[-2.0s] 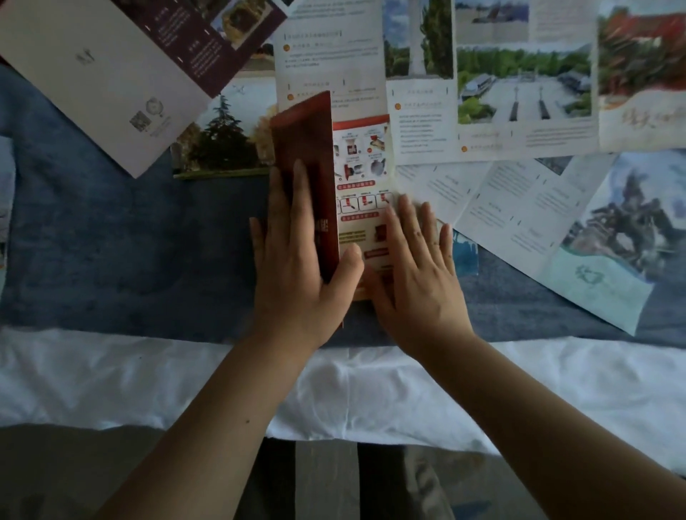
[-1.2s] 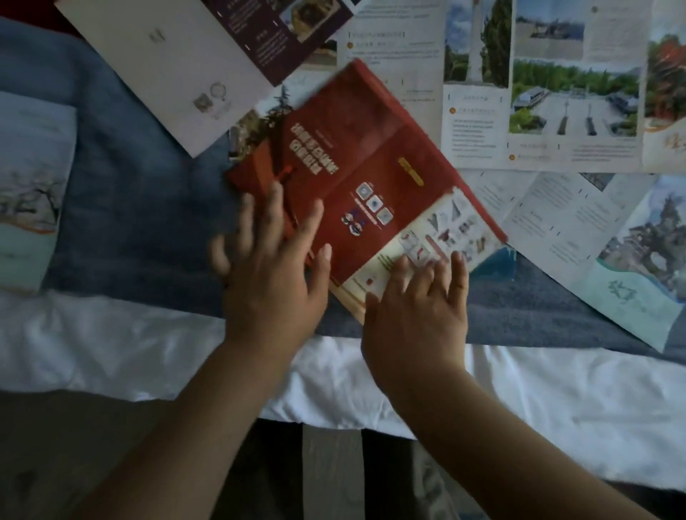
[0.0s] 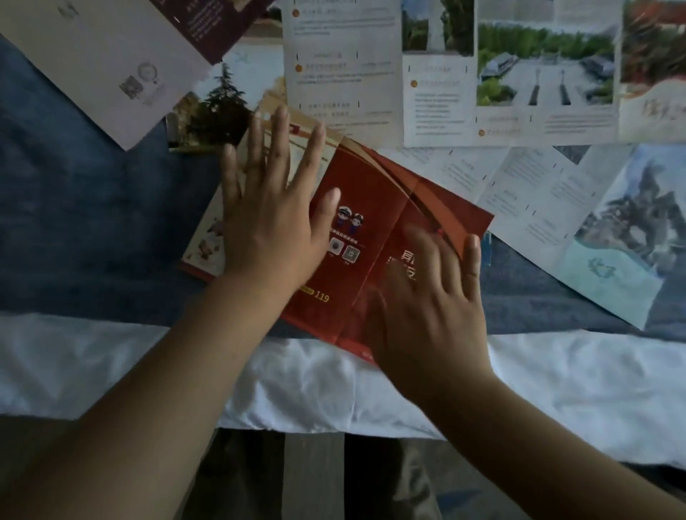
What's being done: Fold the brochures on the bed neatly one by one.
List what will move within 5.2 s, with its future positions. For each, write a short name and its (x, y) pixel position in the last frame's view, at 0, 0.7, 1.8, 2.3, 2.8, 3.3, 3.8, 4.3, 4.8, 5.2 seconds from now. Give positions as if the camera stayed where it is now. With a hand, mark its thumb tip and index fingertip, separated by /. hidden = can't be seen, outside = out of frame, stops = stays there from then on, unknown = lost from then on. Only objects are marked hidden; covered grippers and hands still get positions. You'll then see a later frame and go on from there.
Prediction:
red fire-safety brochure: (338, 236) (345, 205) (313, 205) (286, 207) (221, 249) (217, 250) (207, 258) (189, 180) (138, 161) outside
left hand: (335, 186)/(312, 120) (340, 239)/(255, 161) (311, 237)/(243, 170) (262, 247)/(204, 176) (245, 254)/(192, 169) (245, 268)/(181, 168) (182, 220)/(178, 209) (202, 223)/(175, 170) (188, 204)/(122, 143) (10, 217)/outside
right hand: (378, 291)/(395, 276) (380, 230)/(417, 178) (332, 226)/(377, 166) (300, 221)/(327, 158) (233, 243)/(258, 182) (248, 255)/(229, 157) (265, 214)/(232, 149) (240, 254)/(229, 186) (196, 214)/(212, 159) (58, 236)/(46, 186)

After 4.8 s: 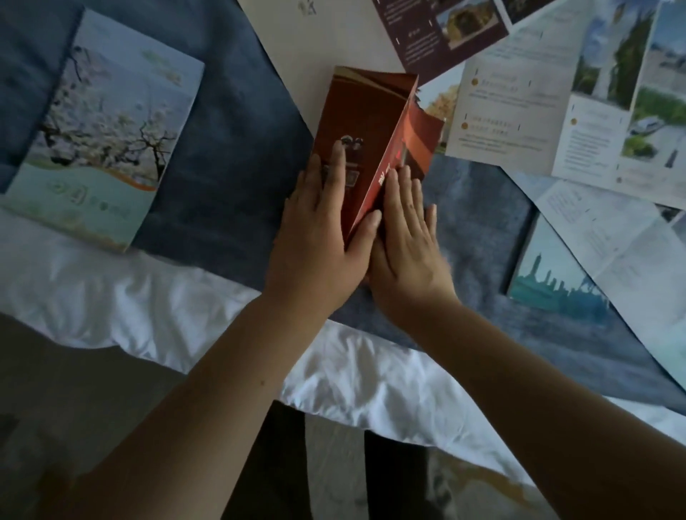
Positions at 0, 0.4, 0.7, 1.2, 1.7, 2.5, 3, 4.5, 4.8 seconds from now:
red fire-safety brochure: (370, 166) (252, 121) (247, 139) (100, 123) (80, 126) (135, 124) (117, 128) stops
beige brochure with wine jar cover: (413, 38) (413, 38) (413, 38) (413, 38) (413, 38) (413, 38) outside (512, 195) (493, 229)
left hand: (381, 210)/(338, 141) (231, 182)/(201, 99) (250, 217)/(229, 165) (49, 178)/(53, 143) (64, 183)/(63, 158) (162, 201)/(122, 142) (189, 185)/(216, 135) (349, 197)/(316, 118) (346, 217)/(297, 139)
right hand: (378, 220)/(394, 172) (255, 208)/(249, 158) (252, 253)/(245, 176) (131, 232)/(137, 167) (115, 205)/(121, 166) (156, 177)/(156, 98) (289, 90)/(296, 20) (463, 254)/(483, 208) (452, 268)/(467, 223)

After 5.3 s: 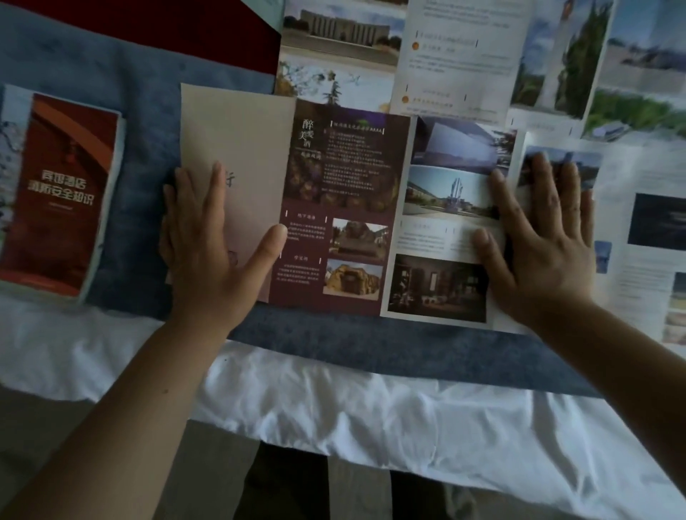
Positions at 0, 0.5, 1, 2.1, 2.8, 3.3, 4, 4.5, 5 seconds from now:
beige brochure with wine jar cover: (472, 225) (531, 230) (682, 258) (404, 220) (379, 213) (384, 218) (538, 247) (539, 245) (472, 208)
left hand: (276, 224)/(214, 166) (381, 236)/(331, 143) (526, 270)/(495, 189) (281, 230)/(253, 172) (293, 240)/(227, 158) (293, 235)/(240, 151) (501, 280)/(483, 211) (500, 272)/(473, 210) (452, 234)/(430, 167)
right hand: (483, 230)/(505, 170) (484, 231)/(509, 171) (631, 294)/(668, 240) (468, 280)/(484, 221) (403, 273)/(403, 213) (386, 266)/(386, 216) (527, 300)/(547, 253) (536, 276)/(567, 226) (430, 246)/(454, 182)

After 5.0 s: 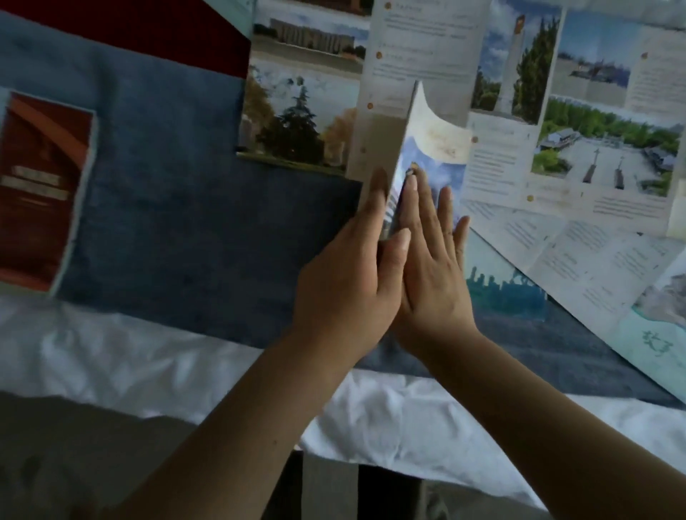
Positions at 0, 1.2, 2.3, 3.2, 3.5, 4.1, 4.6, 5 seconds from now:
beige brochure with wine jar cover: (418, 204) (230, 201) (40, 188) (41, 173) (31, 193) stops
pink brochure with red monument cover: (498, 107) (498, 107) (498, 107) (498, 107) (498, 107) (499, 140) (460, 214) (423, 225)
left hand: (407, 230)/(387, 167) (174, 230)/(169, 172) (34, 248)/(5, 182) (65, 247)/(27, 194) (169, 233)/(127, 190) (396, 180)/(379, 120) (345, 245)/(325, 187) (283, 262)/(262, 207)
right hand: (390, 243)/(414, 183) (235, 244)/(252, 192) (47, 262)/(31, 150) (72, 239)/(63, 176) (240, 254)/(232, 210) (425, 234)/(439, 181) (395, 317)/(396, 276) (369, 240)/(384, 189)

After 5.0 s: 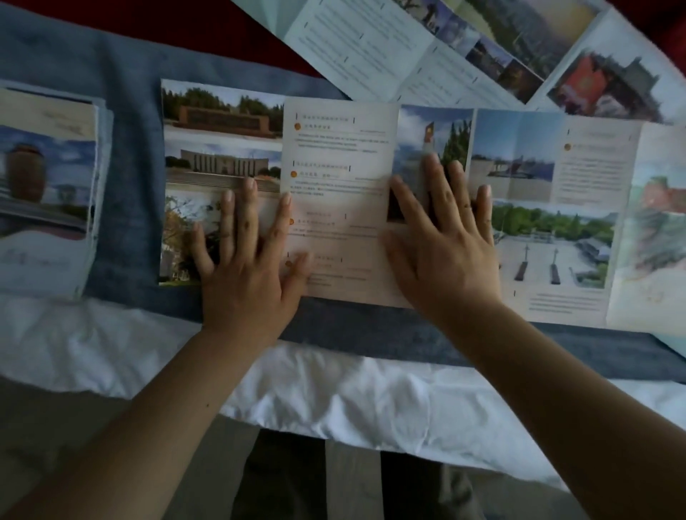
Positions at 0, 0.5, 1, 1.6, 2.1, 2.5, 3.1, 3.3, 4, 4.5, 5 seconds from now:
pink brochure with red monument cover: (439, 209) (436, 216) (464, 218) (468, 213) (429, 210) (330, 192) (370, 186) (374, 182) (357, 191) (372, 182) (368, 186)
left hand: (303, 253)/(280, 197) (258, 236)/(188, 178) (264, 249)/(289, 175) (382, 286)/(365, 229) (339, 282)/(325, 225) (221, 260)/(153, 192) (255, 227)/(175, 154) (266, 218)/(185, 154) (187, 216)/(118, 176) (215, 232)/(134, 171) (233, 233)/(191, 153)
right hand: (391, 227)/(406, 173) (376, 246)/(393, 188) (376, 245)/(392, 188) (403, 246)/(401, 197) (458, 251)/(474, 193) (416, 252)/(427, 197) (409, 250)/(420, 194) (409, 250)/(412, 197) (358, 273)/(312, 222) (256, 264)/(248, 217) (358, 248)/(396, 181)

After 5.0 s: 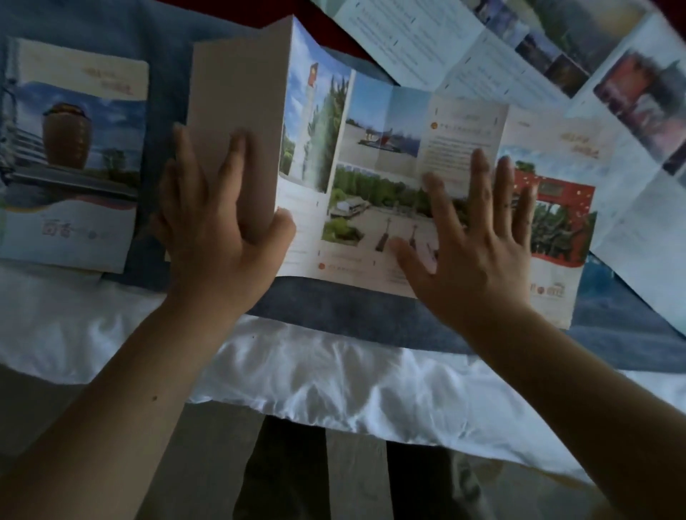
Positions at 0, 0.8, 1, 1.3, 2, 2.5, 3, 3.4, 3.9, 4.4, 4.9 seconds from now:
pink brochure with red monument cover: (381, 182) (509, 214) (505, 215) (499, 216) (328, 134) (299, 163) (182, 146) (47, 142) (45, 156) (52, 156) (73, 148)
left hand: (282, 215)/(240, 129) (490, 258)/(463, 188) (488, 255)/(461, 188) (502, 251)/(460, 174) (311, 171)/(286, 94) (280, 228)/(260, 179) (146, 211)/(147, 146) (29, 225)/(3, 144) (21, 199)/outside (77, 218)/(64, 164) (42, 185)/(76, 163)
right hand: (401, 236)/(440, 170) (535, 246)/(562, 199) (534, 245)/(558, 198) (505, 239)/(532, 190) (342, 211)/(338, 147) (305, 243)/(302, 192) (201, 254)/(189, 192) (95, 252)/(80, 192) (81, 271)/(58, 203) (90, 191)/(45, 118) (131, 178)/(73, 120)

